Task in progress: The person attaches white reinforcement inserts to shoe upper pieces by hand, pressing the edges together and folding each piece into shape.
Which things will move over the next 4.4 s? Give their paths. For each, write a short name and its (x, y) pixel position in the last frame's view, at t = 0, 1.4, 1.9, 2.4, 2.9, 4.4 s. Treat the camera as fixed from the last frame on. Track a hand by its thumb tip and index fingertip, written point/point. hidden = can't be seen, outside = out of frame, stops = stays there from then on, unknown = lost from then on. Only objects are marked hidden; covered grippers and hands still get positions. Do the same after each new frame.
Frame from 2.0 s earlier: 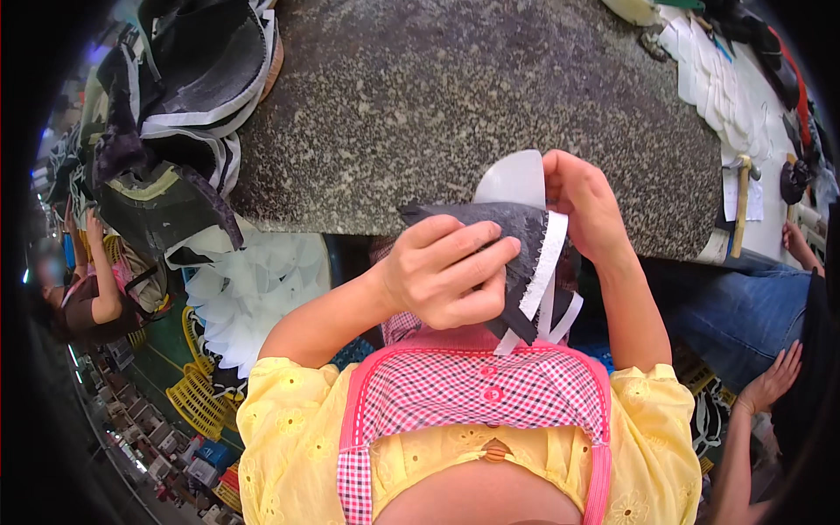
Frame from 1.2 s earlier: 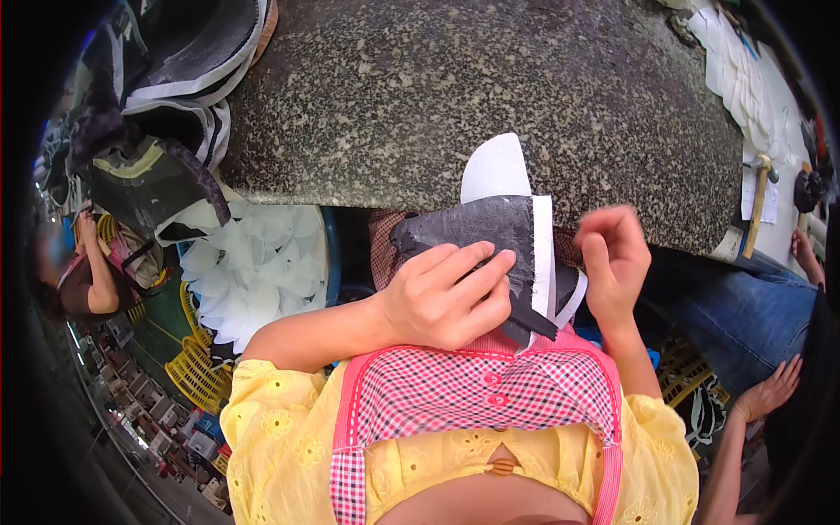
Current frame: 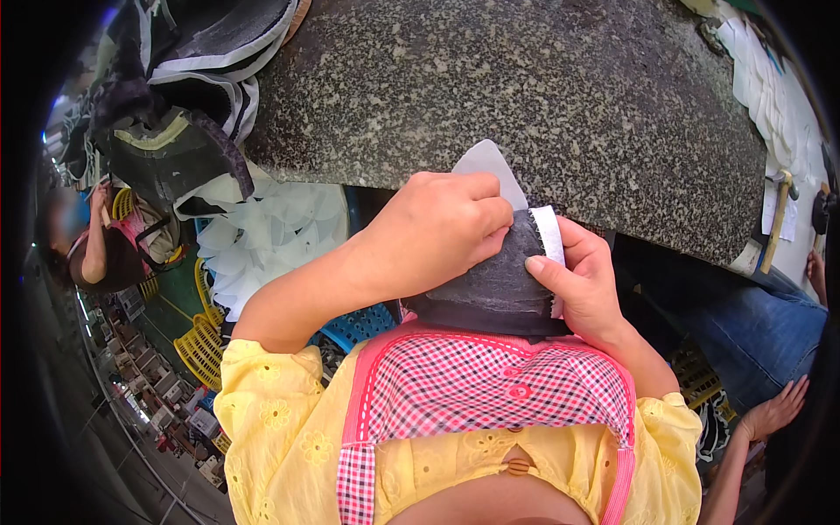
black leather shoe upper with white trim: (499, 282) (611, 303) (561, 160) (560, 159) (553, 180) (646, 147)
white oval reinforcement insert with slit: (488, 168) (597, 186) hidden hidden hidden hidden
left hand: (490, 231)/(498, 223) (512, 292)/(547, 259) (525, 167)/(520, 147) (534, 137)/(525, 109) (560, 138)/(563, 122) (545, 154)/(507, 50)
right hand: (529, 260)/(517, 224) (618, 215)/(619, 206) (609, 199)/(602, 187) (585, 178)/(577, 156) (594, 155)/(575, 137) (592, 81)/(600, 24)

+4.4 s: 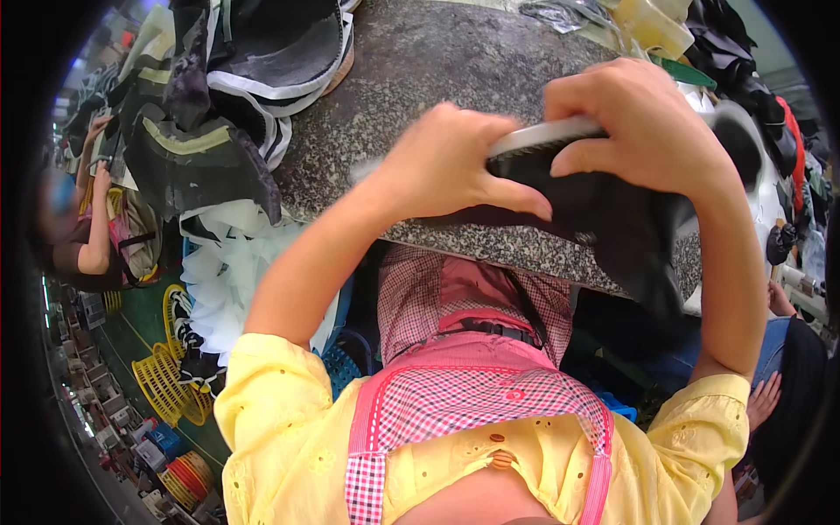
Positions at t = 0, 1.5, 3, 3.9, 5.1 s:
black leather shoe upper with white trim: (604, 203) (557, 158) (543, 156) (549, 173) (531, 169)
left hand: (538, 209)/(518, 137) (540, 181)/(542, 176) (532, 172)/(530, 150) (530, 148)/(531, 143) (459, 168)/(486, 157)
right hand: (571, 162)/(581, 122) (557, 191)/(553, 157) (571, 177)/(555, 156) (569, 208)/(570, 175) (496, 338)/(482, 292)

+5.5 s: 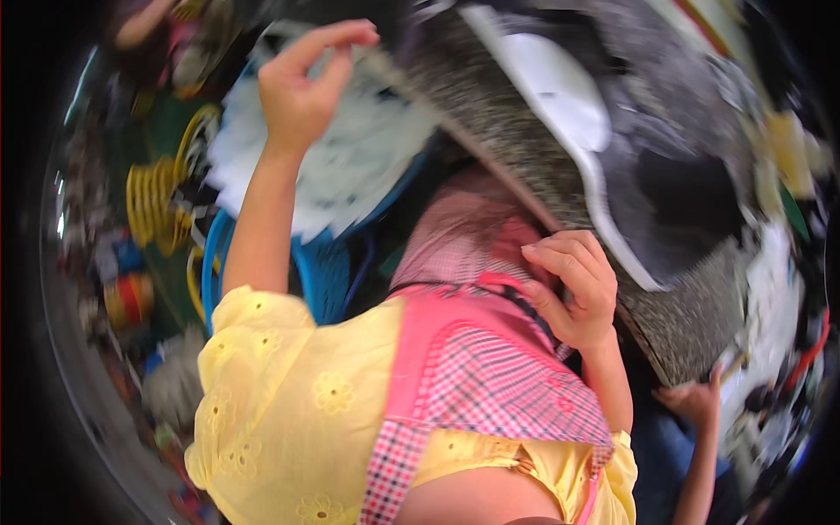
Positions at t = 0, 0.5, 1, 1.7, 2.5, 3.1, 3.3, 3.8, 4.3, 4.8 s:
white curved reinforcement insert: hidden (367, 151) (306, 144) (696, 271) (692, 261) (694, 267) (700, 268) (686, 243) stops
left hand: (347, 58)/(370, 40) (381, 181)/(383, 166) (314, 140)/(317, 134) (637, 251)/(645, 240) (628, 243)/(631, 225) (616, 248)/(629, 233) (597, 285)/(634, 242) (617, 296)/(654, 244) (353, 50)/outside (293, 18)/outside
right hand: (525, 284)/(531, 253) (424, 186)/(406, 151) (402, 194)/(398, 141) (689, 247)/(691, 239) (678, 227)/(689, 227) (677, 235)/(690, 234) (695, 254)/(712, 250) (666, 263)/(692, 214) (585, 118)/(579, 50) outside

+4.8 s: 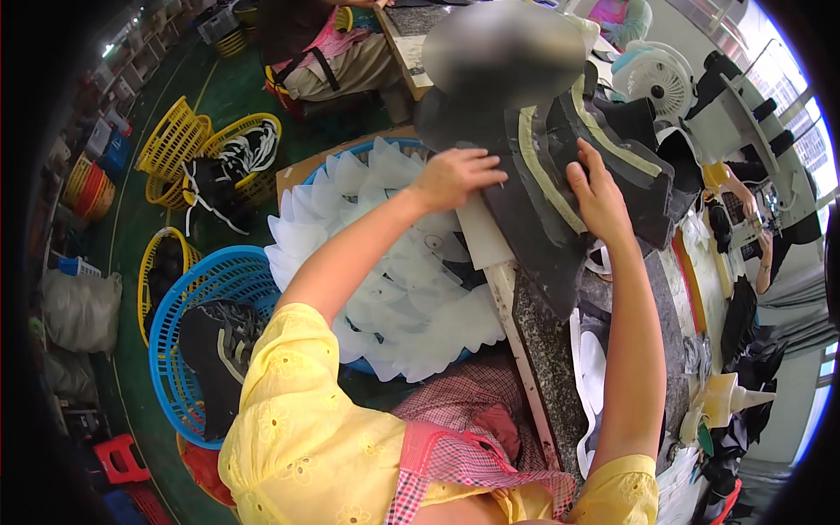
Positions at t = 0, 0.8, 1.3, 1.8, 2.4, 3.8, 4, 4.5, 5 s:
black leather shoe upper with white trim: (593, 361) (593, 361) (680, 482) (675, 459) (567, 503) (555, 424) (554, 430) stops
dark gray shoe lining with beige strip: (532, 190) (391, 22) (593, 337) (570, 438) (602, 433) (642, 450) stops
left hand: (467, 175)/(503, 171) (390, 71)/(370, 51) (606, 411)/(615, 399) (629, 392)/(655, 431) (564, 459)/(592, 447) (520, 392)/(510, 394) (524, 395)/(528, 393) (528, 396)/(532, 393) (587, 371)/(600, 329)
right hand: (569, 168)/(585, 146) (531, 308)/(573, 261) (718, 421)/(726, 408) (715, 457)/(727, 443) (624, 522)/(626, 502) (605, 406)/(610, 414) (605, 410)/(614, 417) (599, 412)/(610, 416) (595, 410)/(603, 409)

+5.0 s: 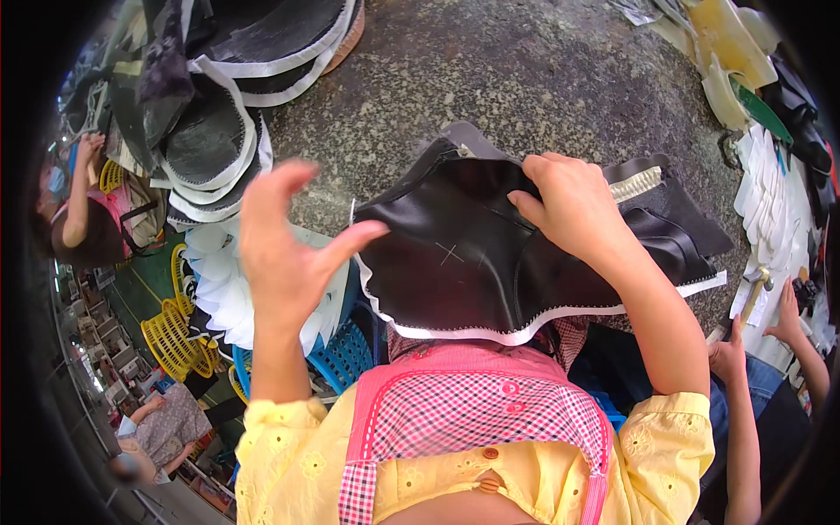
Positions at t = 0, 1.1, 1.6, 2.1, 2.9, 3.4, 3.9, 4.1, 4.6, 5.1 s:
black leather shoe upper with white trim: (512, 256) (513, 284) (518, 285) (514, 294) (523, 303) (532, 311) (529, 304) (534, 291) (534, 286) (533, 273)
dark gray shoe lining with beige strip: (656, 203) (654, 209) (652, 208) (651, 209) (642, 187) (646, 200) (631, 175) (594, 184) (605, 199) (608, 156)
left hand: (372, 222)/(309, 174) (469, 242)/(462, 217) (465, 240)/(461, 223) (462, 249)/(442, 154) (474, 291)/(468, 269) (481, 293)/(456, 249) (515, 293)/(513, 264) (513, 290)/(521, 267) (510, 268)/(531, 235) (524, 217)/(530, 148)
right hand: (520, 199)/(536, 185) (530, 246)/(560, 231) (534, 245)/(568, 233) (533, 257)/(569, 244) (531, 261)/(555, 237) (523, 257)/(552, 241) (544, 287)/(529, 254) (622, 244)/(644, 181) (641, 281)/(655, 220) (632, 219)/(645, 208)

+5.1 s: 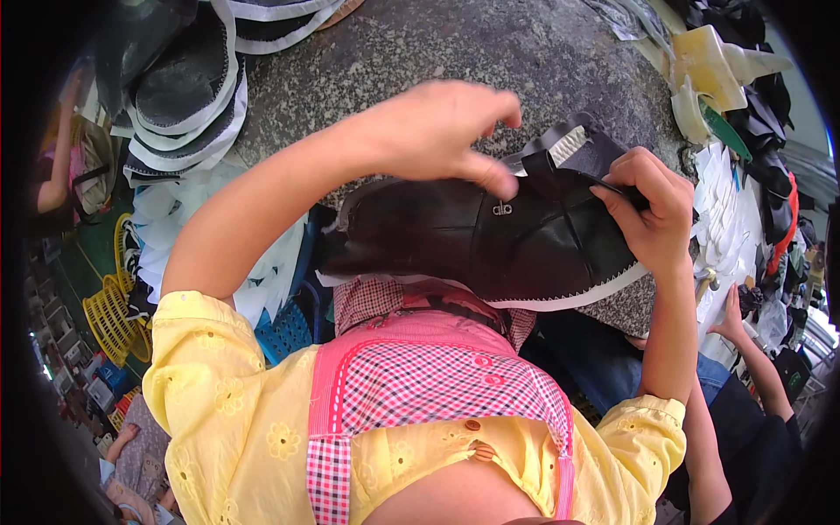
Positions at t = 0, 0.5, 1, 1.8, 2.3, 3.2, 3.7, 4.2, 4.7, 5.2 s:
black leather shoe upper with white trim: (505, 239) (517, 242) (510, 230) (491, 218) (496, 236) (478, 242) (460, 249) (495, 229) (491, 216) (492, 208)
dark gray shoe lining with beige strip: (577, 147) (581, 146) (556, 122) (530, 103) (554, 131) (562, 157) (548, 191) (530, 123) (524, 109) (315, 212)
left hand: (504, 183)/(515, 122) (537, 206)/(534, 189) (480, 218)/(460, 148) (467, 202)/(480, 172) (473, 217)/(481, 186) (497, 189)/(489, 197) (493, 187)/(476, 187) (459, 228)/(462, 145) (444, 203)/(461, 157) (431, 207)/(456, 178)
right hand: (603, 197)/(617, 187) (596, 194)/(609, 172) (560, 159)/(559, 143) (539, 129)/(553, 115) (556, 174)/(567, 151) (569, 218)/(583, 203) (551, 259)/(571, 280) (533, 163)/(555, 155) (510, 144)/(534, 134) (512, 146)/(521, 129)

